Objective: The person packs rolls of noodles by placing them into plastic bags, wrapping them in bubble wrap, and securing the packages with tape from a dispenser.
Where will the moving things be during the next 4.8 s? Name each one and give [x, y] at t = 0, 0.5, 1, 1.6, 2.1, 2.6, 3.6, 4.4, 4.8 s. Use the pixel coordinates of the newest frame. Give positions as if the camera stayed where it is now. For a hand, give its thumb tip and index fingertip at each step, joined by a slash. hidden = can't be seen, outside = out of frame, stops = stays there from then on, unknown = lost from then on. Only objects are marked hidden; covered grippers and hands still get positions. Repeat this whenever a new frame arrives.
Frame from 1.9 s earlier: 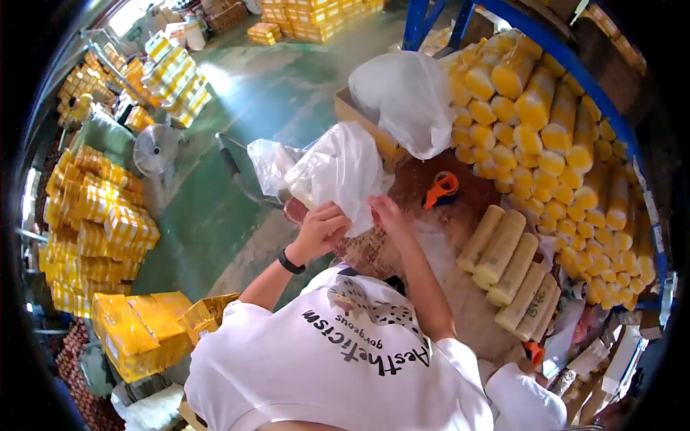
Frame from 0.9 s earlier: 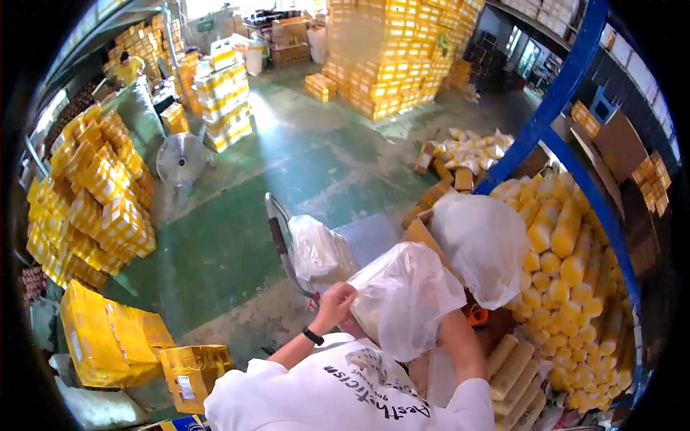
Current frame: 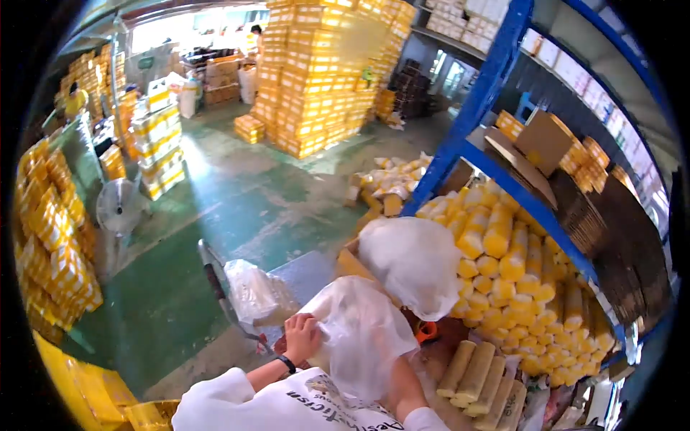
large translucent white plastic bag: [361, 332] [360, 337] [359, 340] [356, 334] [368, 334] [376, 332] [376, 339] [355, 329] [352, 329]
noodle roll with green lettering: hidden hidden hidden hidden hidden hidden [461, 392] [449, 407] [447, 408]
left hand: [318, 330]/[316, 322] [319, 334]/[319, 325] [321, 331]/[317, 324] [319, 332]/[315, 326] [314, 333]/[309, 326] [312, 332]/[309, 324] [307, 327]/[312, 313] [346, 336]/[356, 321] [367, 361]/[365, 337]
right hand: [371, 319]/[376, 308] [376, 323]/[384, 310] [380, 325]/[389, 310] [382, 319]/[394, 303] [380, 331]/[394, 313] [385, 345]/[400, 325] [479, 398]/[522, 372] [445, 406]/[470, 400] [446, 404]/[471, 401]

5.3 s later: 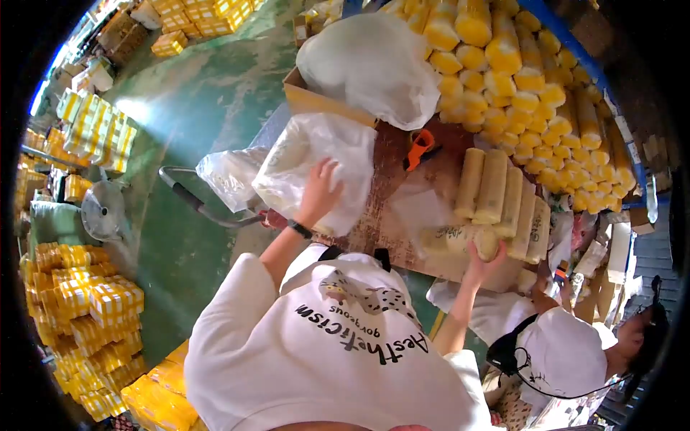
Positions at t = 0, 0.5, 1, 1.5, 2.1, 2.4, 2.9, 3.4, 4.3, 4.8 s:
large translucent white plastic bag: [321, 167] [310, 159] [303, 162] stops
noodle roll with green lettering: [478, 242] [462, 282] [430, 249] [515, 252] [509, 266] [396, 297] [288, 429] outside [261, 412] [342, 345]
clear bubble wrap sleeve: [420, 213] [420, 213] [420, 213] [420, 213] [423, 229] [350, 352] outside outside [264, 427] [282, 361]
left hand: [340, 183]/[336, 164] [331, 189]/[323, 168] [360, 200]/[396, 193] [421, 188]/[417, 176] [383, 256]/[383, 247] [311, 369]/[314, 358] outside outside outside/[259, 426] [300, 379]/[266, 356]
right hand: [474, 243]/[502, 241] [524, 299]/[512, 259] [525, 292]/[491, 236] [531, 275]/[493, 269] [526, 273]/[482, 259] [412, 314]/[358, 310] outside/[299, 426] outside [266, 423]/[257, 403] [396, 341]/[333, 341]

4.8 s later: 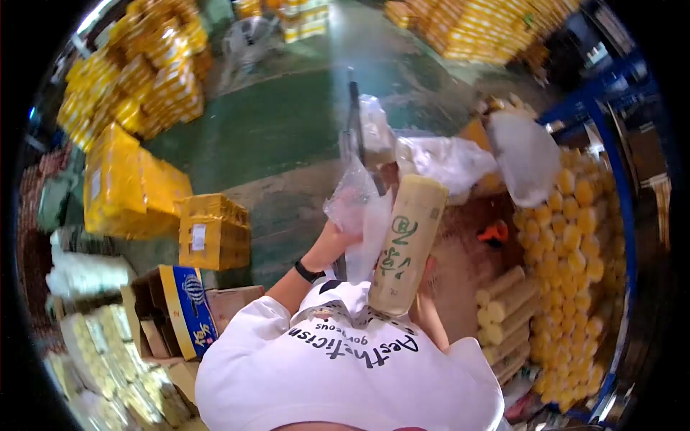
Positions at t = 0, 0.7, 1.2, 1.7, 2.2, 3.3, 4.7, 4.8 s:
noodle roll with green lettering: [408, 246] [497, 329] [517, 320] [489, 308] [469, 308] [493, 325] [470, 287] [471, 285]
clear bubble wrap sleeve: [361, 210] [487, 275] [524, 273] [504, 272] [511, 274] [527, 290] [471, 290] [472, 287]
left hand: [366, 230]/[357, 194] [470, 294]/[488, 294] [502, 292]/[506, 280] [502, 253]/[507, 253] [498, 283]/[502, 276] [504, 297]/[509, 295] [483, 265]/[485, 265] [471, 248]/[472, 243]
right hand: [452, 270]/[398, 242] [507, 343]/[492, 314] [527, 338]/[515, 304] [497, 323]/[479, 303] [481, 318]/[477, 301] [512, 316]/[516, 309] [491, 308]/[487, 308] [499, 307]/[498, 306]

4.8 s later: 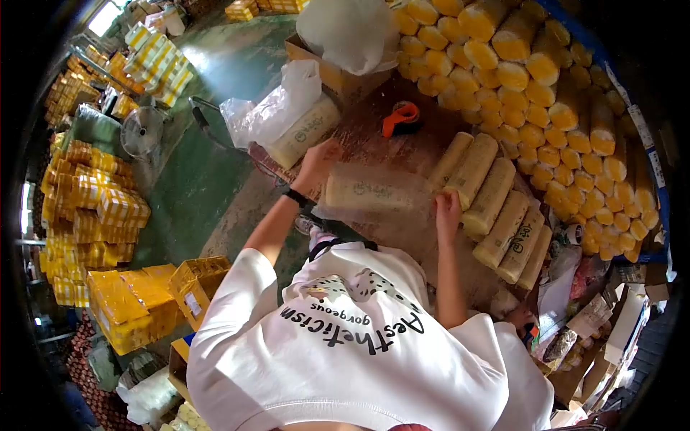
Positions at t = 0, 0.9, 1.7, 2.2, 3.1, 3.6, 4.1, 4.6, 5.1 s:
noodle roll with green lettering: [375, 193] [363, 184] [361, 192] [362, 186] [375, 192] [375, 187] [375, 190] [376, 185] [370, 176]
clear bubble wrap sleeve: [379, 194] [365, 185] [361, 192] [362, 186] [370, 192] [368, 191] [368, 194] [367, 191] [361, 186]
left hand: [340, 157]/[341, 151] [330, 200]/[335, 196] [329, 183]/[331, 172] [365, 197]/[377, 173] [352, 203]/[359, 185] [351, 201]/[335, 175] [337, 205]/[339, 194] [349, 222]/[334, 194] [328, 178]/[322, 181]
right hand: [437, 194]/[437, 193] [401, 227]/[395, 216] [392, 181]/[396, 181] [404, 179]/[409, 180] [352, 210]/[349, 195] [393, 200]/[396, 174] [401, 182]/[403, 181] [398, 204]/[401, 169] [400, 175]/[403, 171]

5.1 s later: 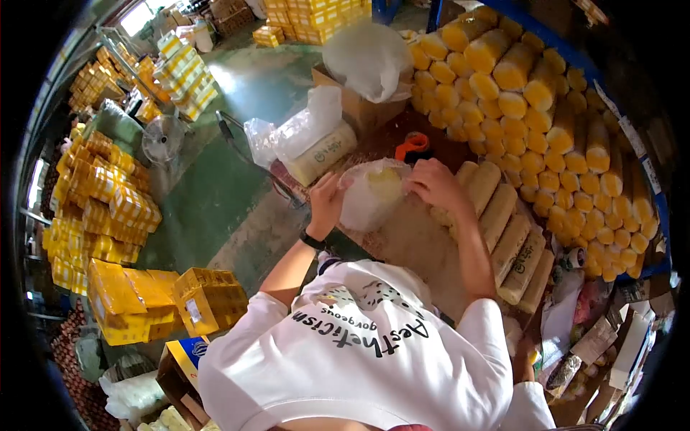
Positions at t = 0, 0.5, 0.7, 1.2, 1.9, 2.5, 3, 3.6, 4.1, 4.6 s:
noodle roll with green lettering: [383, 185] [397, 202] [391, 219] [378, 221] [384, 229] [372, 229] [370, 223] [382, 226] [356, 201] [349, 184]
clear bubble wrap sleeve: [374, 194] [390, 206] [390, 220] [378, 221] [384, 228] [372, 228] [370, 223] [382, 221] [353, 201] [341, 182]
left hand: [346, 185]/[340, 187] [373, 191]/[376, 190] [395, 197]/[396, 194] [346, 217]/[347, 206] [345, 218]/[351, 215] [350, 215]/[351, 214] [332, 195]/[329, 187] [370, 203]/[391, 194] [367, 203]/[380, 186] [350, 199]/[374, 166]
right hand: [409, 186]/[412, 183] [417, 198]/[419, 179] [392, 209]/[395, 191] [411, 208]/[412, 204] [419, 243]/[422, 228] [398, 226]/[399, 224] [399, 219]/[401, 218] [395, 237]/[393, 237] [350, 243]/[351, 243] [422, 155]/[420, 143]

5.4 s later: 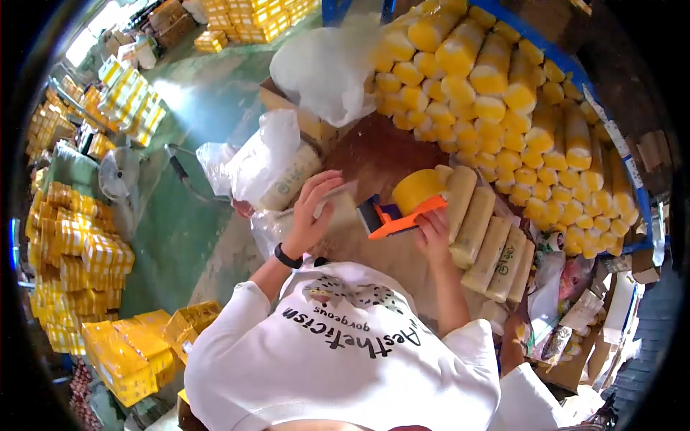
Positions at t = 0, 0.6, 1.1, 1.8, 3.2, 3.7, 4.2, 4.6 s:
orange tape dispenser: [405, 207] [356, 282] [344, 289] [372, 261] [349, 278] [344, 284] [346, 285] [350, 281]
left hand: [333, 204]/[339, 183] [346, 278]/[347, 243] [303, 259]/[309, 245] [361, 290]/[349, 246] [351, 259]/[354, 248] [347, 261]/[350, 254] [353, 261]/[356, 258] [346, 263]/[352, 253]
right hand: [416, 228]/[414, 218] [357, 282]/[351, 269] [349, 291]/[340, 280] [384, 263]/[378, 257] [364, 289]/[359, 272] [353, 298]/[353, 274] [357, 302]/[354, 287] [363, 291]/[356, 278]

